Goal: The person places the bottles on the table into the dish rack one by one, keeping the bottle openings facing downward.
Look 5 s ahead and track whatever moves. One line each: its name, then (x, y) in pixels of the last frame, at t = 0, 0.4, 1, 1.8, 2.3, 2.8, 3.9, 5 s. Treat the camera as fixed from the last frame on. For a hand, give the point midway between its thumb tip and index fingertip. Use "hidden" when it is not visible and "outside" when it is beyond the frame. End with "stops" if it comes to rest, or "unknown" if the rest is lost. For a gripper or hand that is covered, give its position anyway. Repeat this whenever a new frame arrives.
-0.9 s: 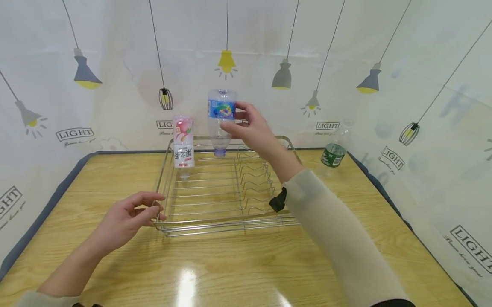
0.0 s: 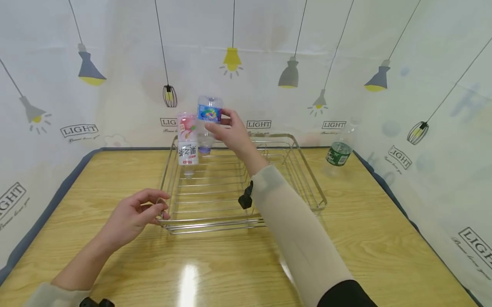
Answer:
small clear bottle with blue label: (208, 123) (210, 135) (210, 144) stops
right hand: (215, 119) (215, 130) (215, 139) (216, 141) (217, 141) (220, 133) (250, 113) (322, 148)

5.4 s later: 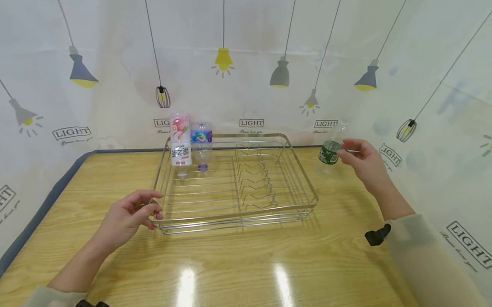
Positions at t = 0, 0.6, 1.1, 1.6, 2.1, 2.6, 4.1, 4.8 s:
clear bottle with green label: (332, 148) (332, 148) (332, 148) (332, 147) (332, 148) (330, 144) (301, 141) (257, 154)
left hand: (165, 198) (165, 198) (165, 198) (164, 198) (164, 198) (164, 196) (157, 199) (190, 177)
right hand: (336, 147) (345, 144) (340, 142) (334, 142) (332, 141) (331, 136) (301, 132) (258, 149)

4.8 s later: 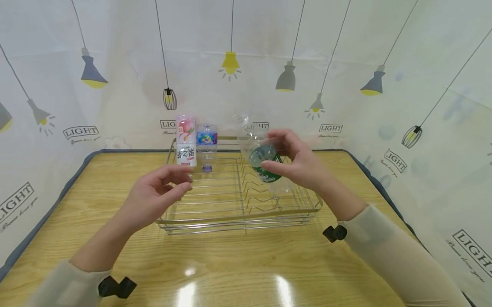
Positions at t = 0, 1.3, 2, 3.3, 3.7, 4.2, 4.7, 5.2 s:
clear bottle with green label: (263, 157) (232, 168) (232, 167) (238, 174) (235, 171) (233, 156) (232, 153) (236, 157)
left hand: (195, 178) (210, 164) (210, 167) (226, 178) (223, 173) (223, 166) (225, 165) (231, 169)
right hand: (264, 151) (263, 165) (264, 169) (266, 168) (269, 162) (268, 157) (259, 154) (249, 147)

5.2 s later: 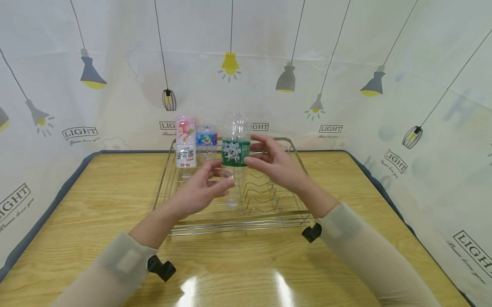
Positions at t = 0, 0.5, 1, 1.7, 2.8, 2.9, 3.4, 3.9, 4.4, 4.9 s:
clear bottle with green label: (235, 158) (239, 160) (238, 160) (245, 154) (243, 142) (241, 138) (230, 121) (221, 117) (224, 121) (225, 133)
left hand: (231, 170) (233, 172) (232, 172) (185, 176) (171, 198) stops
right hand: (248, 147) (243, 149) (243, 149) (250, 142) (248, 130) (247, 127) (236, 111) (228, 107) (230, 113) (230, 123)

